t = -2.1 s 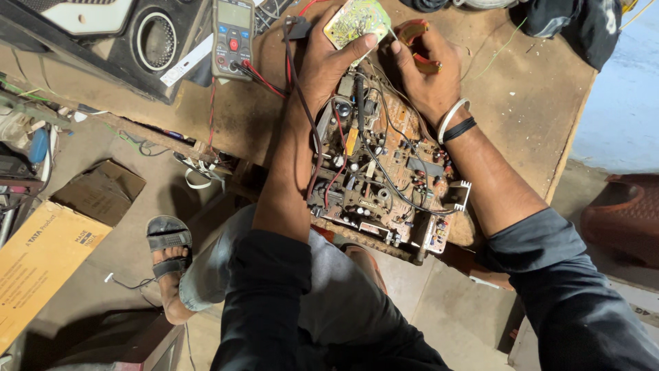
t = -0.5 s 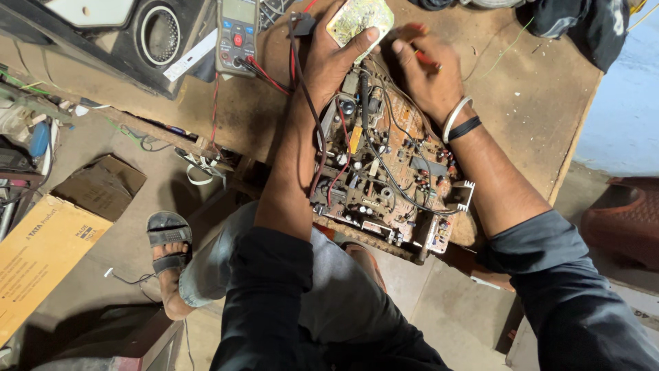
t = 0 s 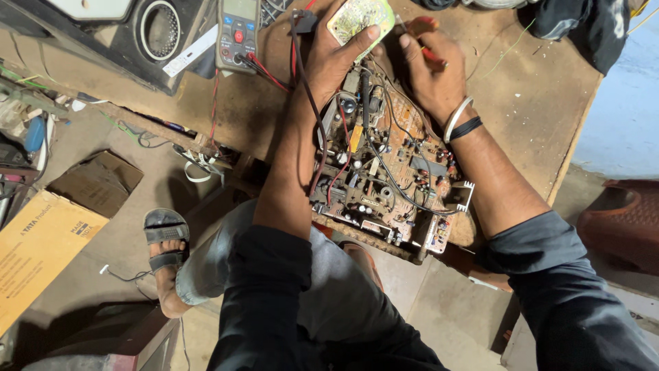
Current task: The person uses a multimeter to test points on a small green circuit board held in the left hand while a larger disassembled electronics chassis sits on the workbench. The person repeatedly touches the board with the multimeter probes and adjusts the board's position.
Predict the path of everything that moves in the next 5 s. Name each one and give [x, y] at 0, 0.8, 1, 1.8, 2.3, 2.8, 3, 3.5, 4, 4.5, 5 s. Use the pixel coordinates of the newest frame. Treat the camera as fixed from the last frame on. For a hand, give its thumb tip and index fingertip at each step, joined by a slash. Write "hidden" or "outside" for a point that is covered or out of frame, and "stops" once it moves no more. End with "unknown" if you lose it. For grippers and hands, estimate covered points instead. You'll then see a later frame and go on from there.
red-handled wire cutters: [421, 42] [411, 51] [411, 51] [417, 42] [416, 43] [415, 44] [421, 42] [410, 52] [415, 50] [419, 44] [412, 51]
left hand: [375, 32]/[372, 5] [374, 30]/[372, 6] [372, 26]/[373, 3] [369, 25]/[372, 10] [370, 24]/[373, 9] [372, 24]/[374, 11] [372, 24]/[375, 12] [368, 22]/[374, 13] stops
right hand: [400, 42]/[404, 45] [398, 50]/[400, 50] [395, 49]/[399, 50] [396, 45]/[402, 54] [394, 43]/[406, 55] [396, 47]/[401, 48] [398, 48]/[402, 50] [392, 54]/[403, 60] [399, 49]/[406, 60] stops

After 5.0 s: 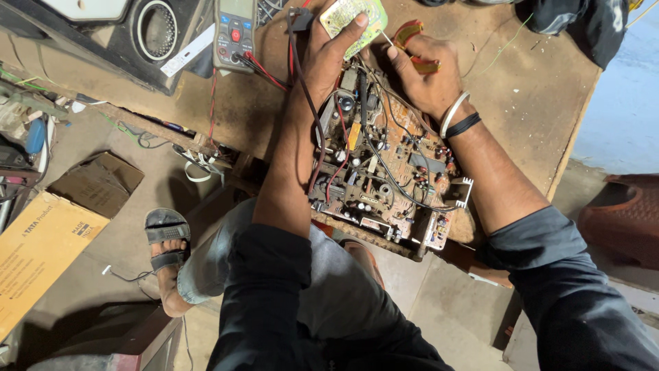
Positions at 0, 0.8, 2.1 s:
red-handled wire cutters: [410, 49] [424, 42] [404, 56]

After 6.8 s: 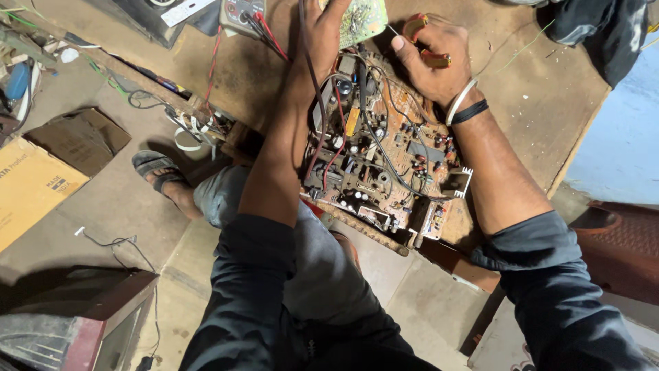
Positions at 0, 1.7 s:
left hand: outside [335, 3]/outside
right hand: [399, 40]/[416, 48] [415, 42]/[420, 46]

